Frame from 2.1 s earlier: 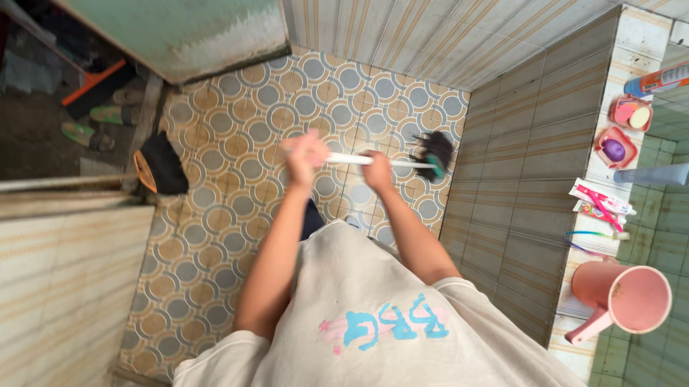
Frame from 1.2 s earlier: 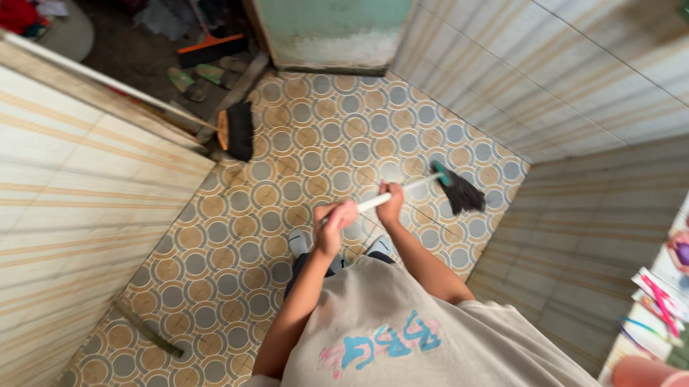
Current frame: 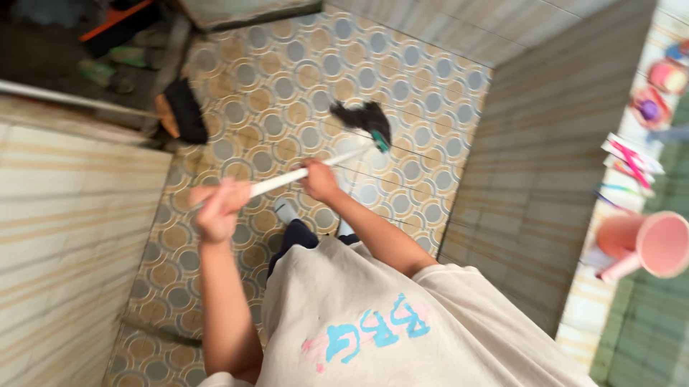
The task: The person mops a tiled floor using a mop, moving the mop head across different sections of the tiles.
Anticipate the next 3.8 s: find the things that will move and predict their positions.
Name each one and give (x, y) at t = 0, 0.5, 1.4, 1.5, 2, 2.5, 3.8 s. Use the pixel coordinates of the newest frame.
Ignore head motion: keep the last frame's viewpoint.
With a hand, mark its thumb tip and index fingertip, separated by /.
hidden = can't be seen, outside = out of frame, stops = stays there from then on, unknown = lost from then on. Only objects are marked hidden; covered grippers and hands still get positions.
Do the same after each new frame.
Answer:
string mop with white handle: (328, 163) (434, 192) (191, 130) (160, 133) (207, 147) (394, 199) (256, 62)
left hand: (222, 181)/(223, 211) (399, 189)/(397, 209) (64, 196)/(96, 232) (21, 213)/(62, 245) outside/(3, 213) (331, 179)/(332, 199) (82, 17)/(104, 68)
right hand: (297, 174)/(301, 173) (409, 184)/(415, 193) (187, 153)/(205, 160) (160, 166)/(176, 168) (189, 174)/(186, 169) (372, 189)/(374, 196) (232, 81)/(245, 96)

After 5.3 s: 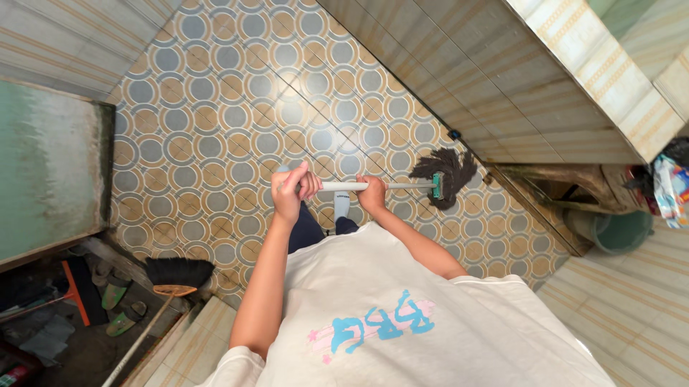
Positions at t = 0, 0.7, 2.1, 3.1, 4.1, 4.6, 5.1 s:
string mop with white handle: (388, 186) (197, 57) (380, 165) (128, 46) (436, 218) (414, 202) (238, 116)
left hand: (300, 163)/(299, 196) (110, 131)/(145, 156) (310, 157)/(305, 191) outside/(15, 143) (393, 207)/(378, 221) (347, 177)/(328, 197) outside/(25, 139)
right hand: (356, 176)/(361, 189) (196, 102)/(214, 101) (353, 160)/(364, 169) (135, 99)/(159, 104) (406, 208)/(413, 214) (378, 190)/(383, 195) (202, 122)/(209, 128)

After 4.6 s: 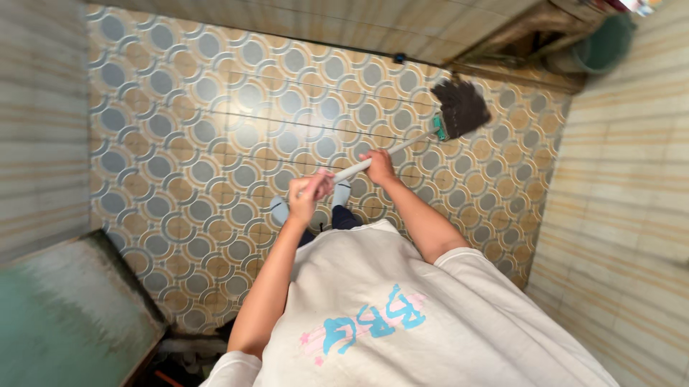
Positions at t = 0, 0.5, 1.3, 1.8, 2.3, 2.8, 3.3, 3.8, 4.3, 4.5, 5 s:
string mop with white handle: (394, 151) (190, 182) (301, 169) (479, 164) (437, 143) (355, 107) (389, 109) (531, 90) (563, 99) (542, 103) (425, 115)
left hand: (318, 171)/(315, 198) outside/(25, 327) (131, 202)/(163, 209) (431, 178)/(436, 180) (358, 138)/(365, 157) (218, 59)/(224, 109) (288, 107)/(288, 133) (482, 81)/(470, 106) (525, 97)/(516, 118) (496, 90)/(489, 116) (337, 68)/(330, 107)
right hand: (359, 157)/(366, 159) (169, 203)/(179, 204) (271, 184)/(273, 179) (436, 168)/(443, 170) (380, 149)/(384, 146) (295, 116)/(296, 108) (337, 130)/(333, 126) (472, 110)/(475, 104) (508, 118)/(510, 113) (482, 121)/(482, 120) (366, 128)/(362, 118)

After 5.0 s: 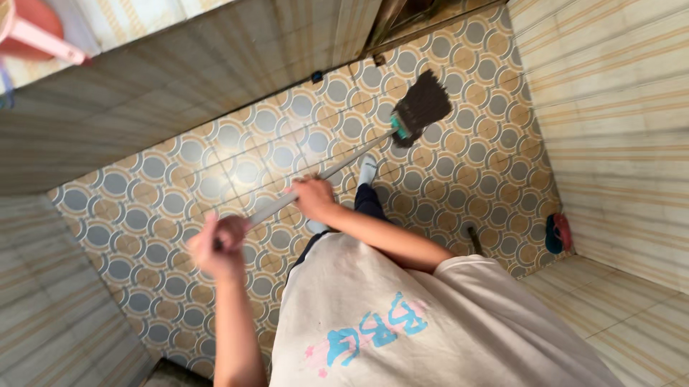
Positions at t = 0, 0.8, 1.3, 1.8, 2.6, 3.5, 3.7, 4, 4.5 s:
string mop with white handle: (332, 172) (416, 147) (502, 108) (400, 169) (425, 186) (476, 179) (425, 211) (381, 247) (447, 215)
left hand: (207, 219)/(223, 250) (338, 176)/(351, 190) (465, 124)/(472, 141) (296, 199)/(308, 229) (350, 224)/(351, 246) (411, 216)/(413, 241) (342, 261)/(352, 283) (270, 315)/(286, 338) (375, 252)/(377, 274)
right hand: (297, 200)/(288, 192) (385, 166)/(381, 161) (463, 123)/(469, 124) (363, 190)/(351, 183) (390, 200)/(383, 196) (428, 198)/(433, 194) (378, 227)/(381, 223) (337, 263)/(341, 259) (403, 223)/(404, 220)

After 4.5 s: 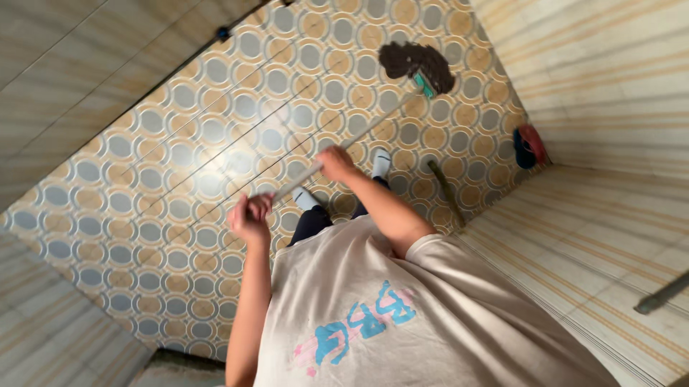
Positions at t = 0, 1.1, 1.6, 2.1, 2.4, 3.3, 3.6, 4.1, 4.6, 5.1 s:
string mop with white handle: (347, 145) (471, 135) (364, 91) (420, 112) (483, 156) (307, 124) (296, 142) (390, 218) (407, 255) (297, 245)
left hand: (241, 197)/(253, 220) (418, 107)/(407, 140) (307, 158)/(319, 190) (312, 82)/(312, 115) (461, 111)/(447, 135) (235, 206)/(249, 239) (126, 187)/(149, 233) (318, 172)/(321, 197) (377, 229)/(359, 264) (211, 364)/(220, 383)
right hand: (321, 167)/(321, 164) (415, 136)/(422, 140) (323, 112)/(341, 115) (383, 129)/(389, 126) (454, 156)/(456, 160) (278, 136)/(298, 143) (262, 148)/(280, 153) (362, 213)/(365, 205) (382, 229)/(386, 240) (280, 210)/(296, 218)

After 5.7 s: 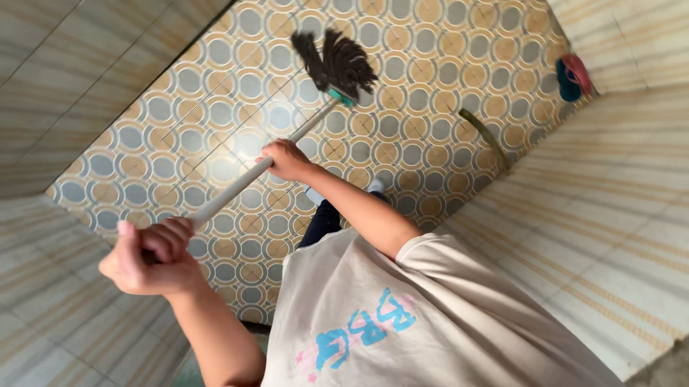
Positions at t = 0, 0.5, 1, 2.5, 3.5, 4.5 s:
string mop with white handle: (284, 148) (408, 190) (418, 213) (333, 262) (221, 231) (187, 209)
left hand: (116, 229)/(149, 267) (372, 154)/(353, 189) (382, 182)/(366, 213) (274, 251)/(257, 268) (14, 302)/(40, 333) (105, 335)/(151, 346)
right hand: (258, 161)/(271, 163) (389, 189)/(389, 186) (394, 198)/(399, 207) (335, 236)/(335, 246) (229, 218)/(231, 215) (197, 195)/(215, 191)

